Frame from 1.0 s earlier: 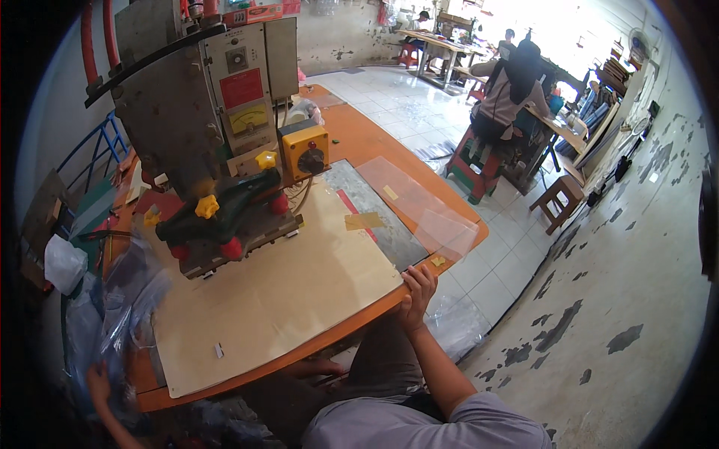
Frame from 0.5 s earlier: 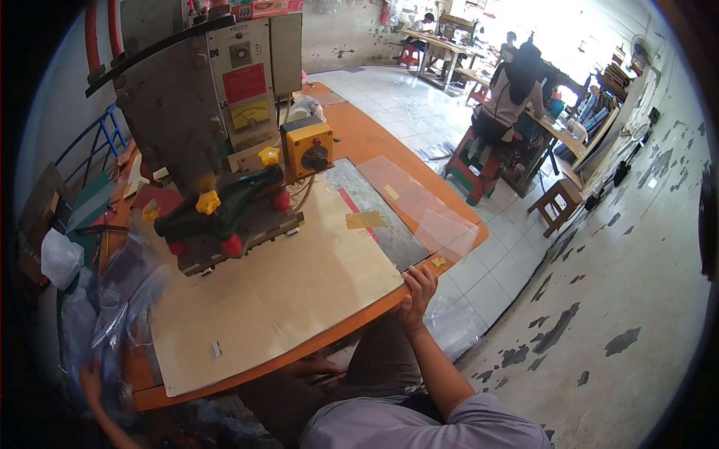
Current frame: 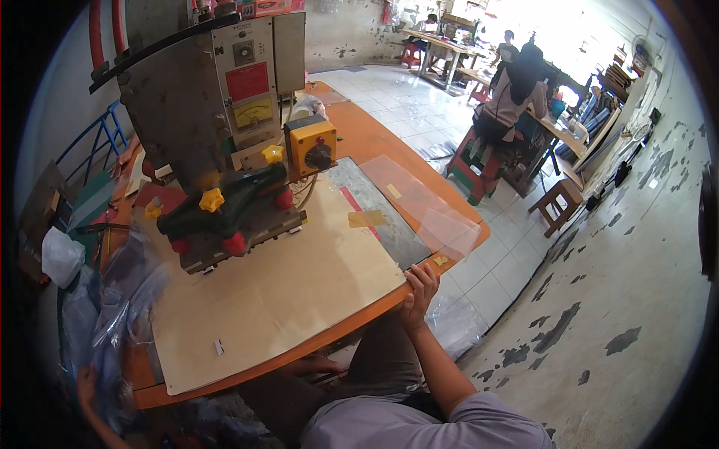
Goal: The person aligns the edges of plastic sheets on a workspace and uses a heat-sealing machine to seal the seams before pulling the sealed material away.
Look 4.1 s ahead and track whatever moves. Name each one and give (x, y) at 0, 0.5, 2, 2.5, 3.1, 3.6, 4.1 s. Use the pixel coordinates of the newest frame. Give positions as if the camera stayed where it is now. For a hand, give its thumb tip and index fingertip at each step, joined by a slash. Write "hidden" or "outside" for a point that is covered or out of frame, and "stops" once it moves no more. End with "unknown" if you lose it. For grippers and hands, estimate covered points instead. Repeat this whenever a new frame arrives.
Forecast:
bunch of clear plastic sheets: (112, 314) (113, 316) (88, 334) (83, 339) (70, 351) (157, 375) (224, 323)
left hand: (89, 361)/(90, 371) (83, 362)/(87, 373) (52, 351)/(52, 348) unknown
right hand: (410, 290)/(408, 269) (409, 289)/(407, 269) (405, 287)/(404, 268) (491, 128)/(500, 115) (267, 285)/(251, 235) (182, 315)/(140, 227) (316, 157)/(277, 113)

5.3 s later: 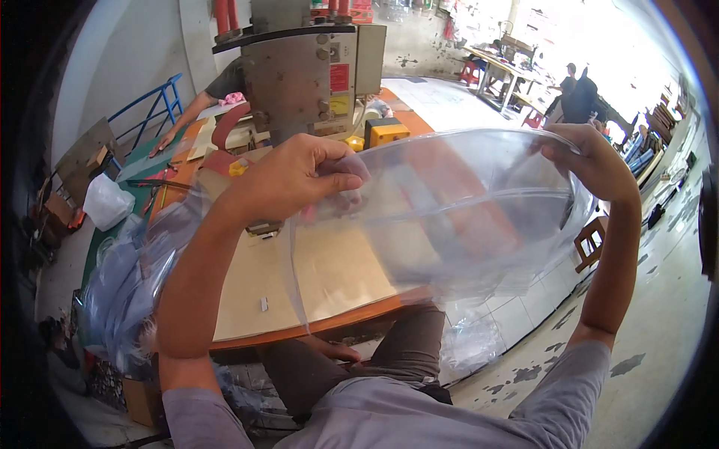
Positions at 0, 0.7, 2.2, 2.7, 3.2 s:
bunch of clear plastic sheets: (449, 216) (432, 220) (501, 306) (505, 302) (501, 307)
left hand: (357, 182)/(358, 181) (336, 192)/(341, 197) (339, 363)/(343, 352) (371, 358)/(364, 339) (344, 367)/(340, 342)
right hand: (541, 145)/(535, 148) (539, 140)/(529, 144) (593, 275)/(576, 252) (590, 271)/(575, 245) (583, 281)/(574, 255)

